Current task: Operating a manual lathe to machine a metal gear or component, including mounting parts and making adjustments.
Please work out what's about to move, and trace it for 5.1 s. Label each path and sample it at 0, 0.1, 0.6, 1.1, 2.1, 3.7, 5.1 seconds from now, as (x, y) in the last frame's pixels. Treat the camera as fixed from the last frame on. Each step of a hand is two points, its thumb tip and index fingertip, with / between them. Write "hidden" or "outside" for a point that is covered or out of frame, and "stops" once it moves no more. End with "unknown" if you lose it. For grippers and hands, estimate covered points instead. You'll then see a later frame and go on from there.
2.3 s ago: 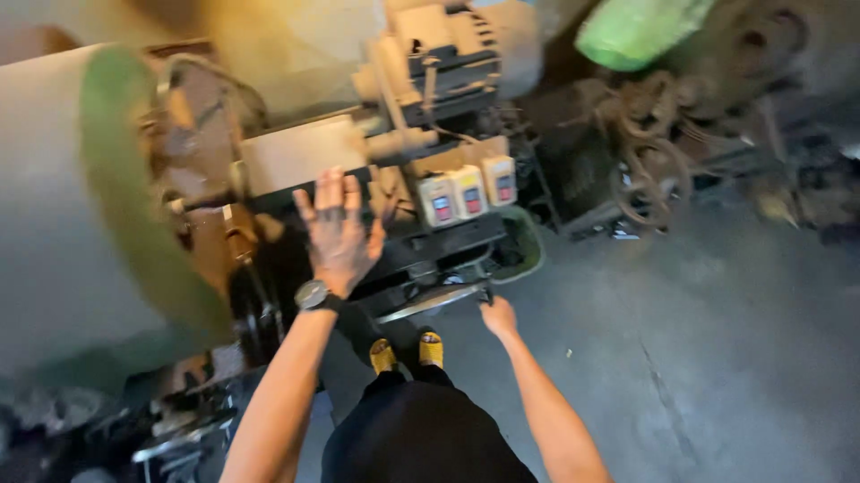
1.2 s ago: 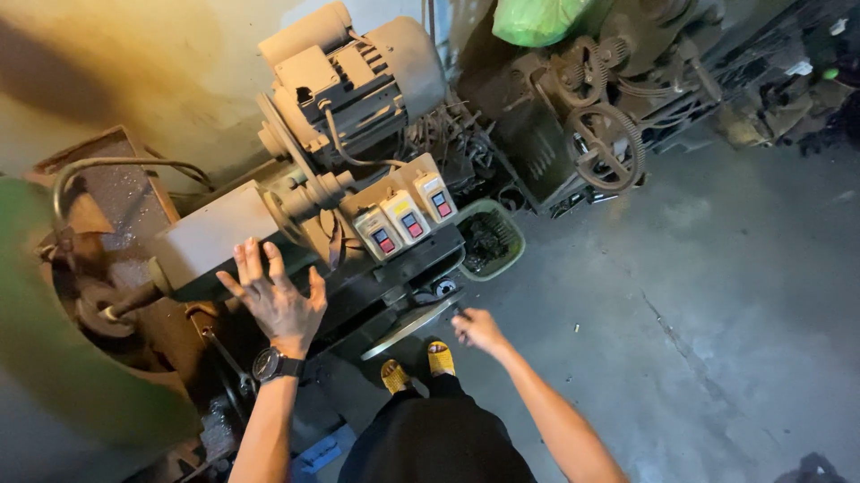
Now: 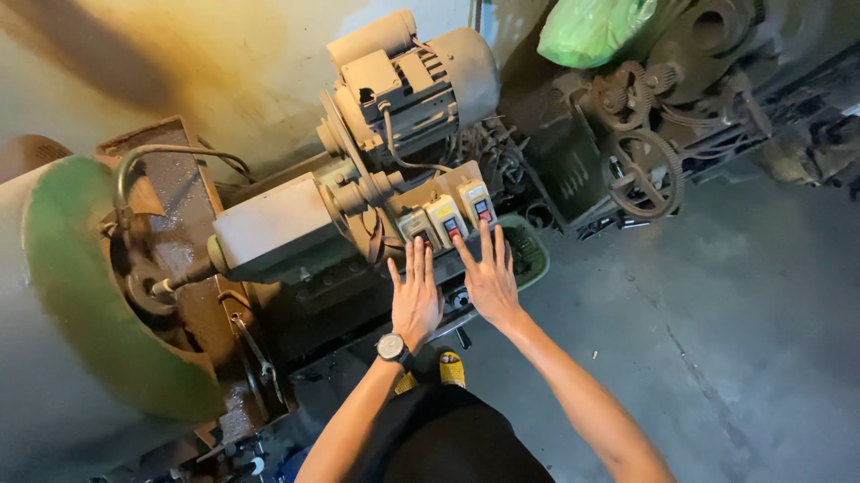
large silver handwheel: (451, 325) (451, 325) (451, 325) (451, 325) (451, 325) (451, 325) (531, 314)
curved grey-green chuck guard: (87, 322) (87, 322) (87, 322) (87, 322) (87, 322) hidden (265, 56)
sliding spindle head with motor and switches: (275, 225) (275, 225) (275, 225) (275, 225) (275, 225) (275, 225) (454, 183)
left hand: (439, 291)/(424, 247) (435, 292)/(422, 248) (431, 286)/(424, 245) (376, 324)/(356, 291) (247, 420)/(167, 440) unknown
right hand: (471, 269)/(455, 235) (468, 270)/(452, 236) (468, 268)/(456, 233) (481, 329)/(493, 299) (439, 354)/(431, 335) (501, 386)/(511, 372) (487, 361)/(491, 362)

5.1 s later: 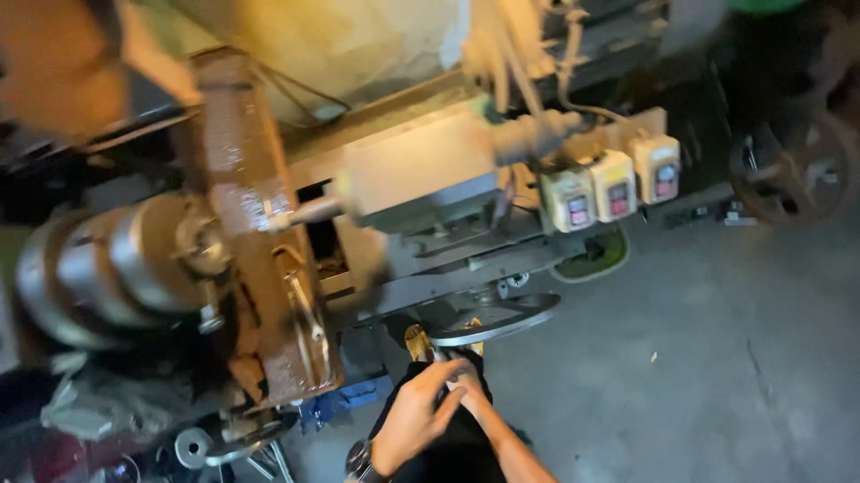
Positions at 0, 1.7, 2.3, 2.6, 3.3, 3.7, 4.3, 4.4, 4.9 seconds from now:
large silver handwheel: (494, 321) (542, 249) (542, 249) (542, 249) (542, 249) hidden hidden hidden hidden
sliding spindle head with motor and switches: (419, 168) (570, 42) (570, 42) hidden hidden hidden hidden hidden hidden
wide paintbrush: hidden outside (274, 288) (226, 466) outside outside outside outside outside
left hand: (460, 391)/(458, 362) outside (282, 385)/(293, 373) outside outside outside outside outside outside
right hand: (440, 360)/(445, 360) (514, 311)/(518, 307) (336, 357)/(325, 347) (280, 464)/(282, 459) outside outside outside outside outside

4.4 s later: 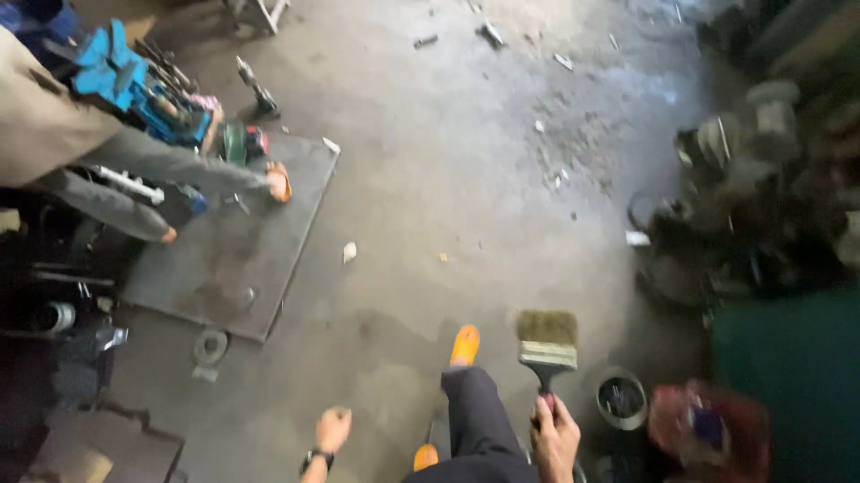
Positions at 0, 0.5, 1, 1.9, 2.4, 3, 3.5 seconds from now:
wide paintbrush: (547, 353) (503, 161) (480, 77) outside outside outside outside
left hand: (351, 407)/(350, 418) (425, 194)/(427, 195) (380, 35)/(380, 37) (215, 45)/(219, 50) outside/(120, 8) outside outside
right hand: (539, 398)/(535, 398) (510, 195)/(509, 191) (479, 108)/(481, 104) outside unknown

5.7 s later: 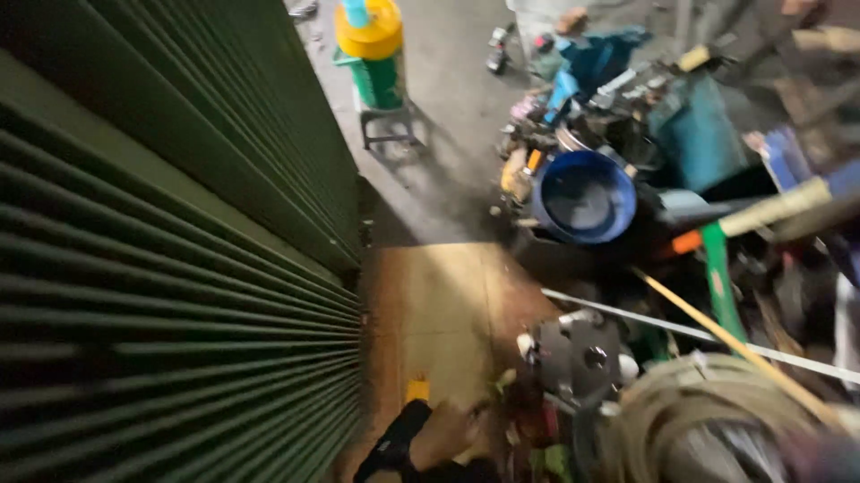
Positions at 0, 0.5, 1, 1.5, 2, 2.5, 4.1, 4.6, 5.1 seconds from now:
left hand: (486, 417)/(490, 402) (478, 149)/(481, 132) (441, 194)/(442, 193) outside outside outside outside outside outside

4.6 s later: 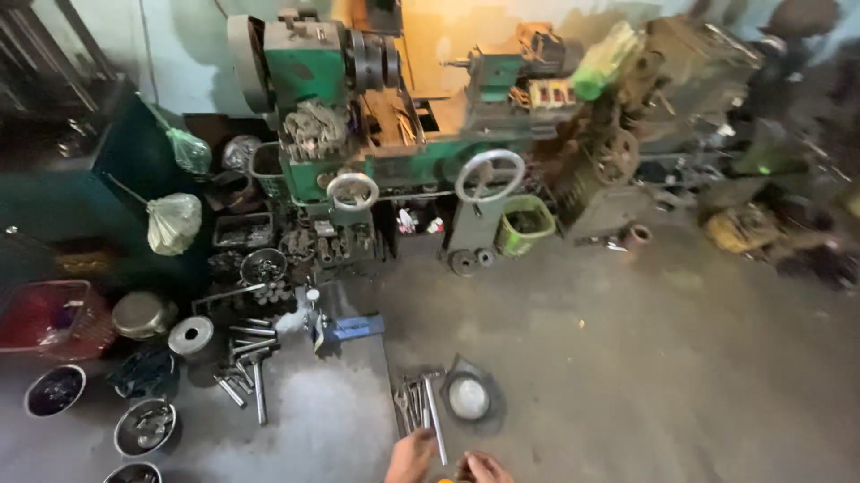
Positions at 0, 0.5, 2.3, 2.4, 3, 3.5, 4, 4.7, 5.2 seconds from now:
grey-beige rag: (316, 130) (316, 130) (316, 130) (316, 130) (316, 130) (339, 172) (333, 192) (354, 320) (381, 319)
small cylindrical metal bearing: hidden hidden (320, 4) (319, 6) (363, 86) hidden hidden hidden hidden
left hand: (434, 445)/(431, 432) (482, 248)/(476, 240) (333, 6)/outside (331, 9)/outside (354, 91)/(358, 87) (353, 101)/(337, 106) (354, 106)/(328, 115) (359, 244)/(345, 268) (372, 265)/(349, 284)
right hand: (474, 456)/(470, 452) (517, 257)/(511, 262) unknown

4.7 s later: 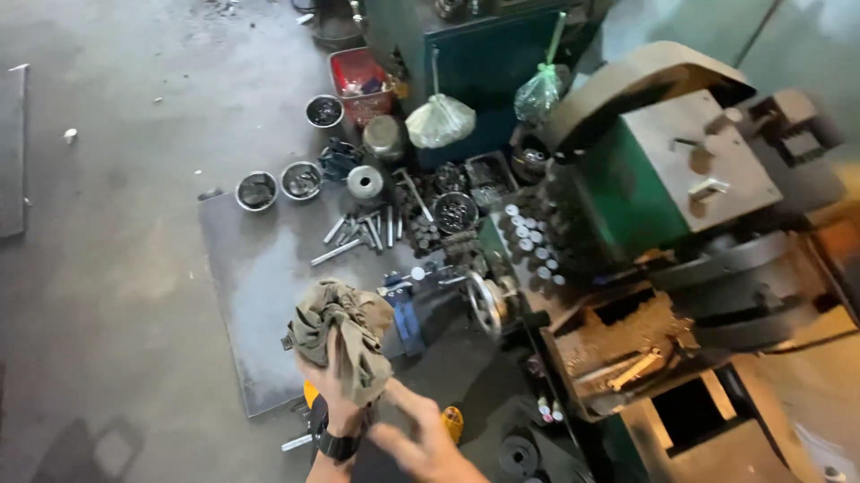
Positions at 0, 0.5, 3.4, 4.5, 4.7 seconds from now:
grey-beige rag: (339, 335) (337, 354) hidden hidden hidden
small cylindrical metal bearing: hidden hidden hidden (426, 227) (466, 226)
right hand: (375, 430)/(371, 380) (310, 349)/(332, 322) unknown

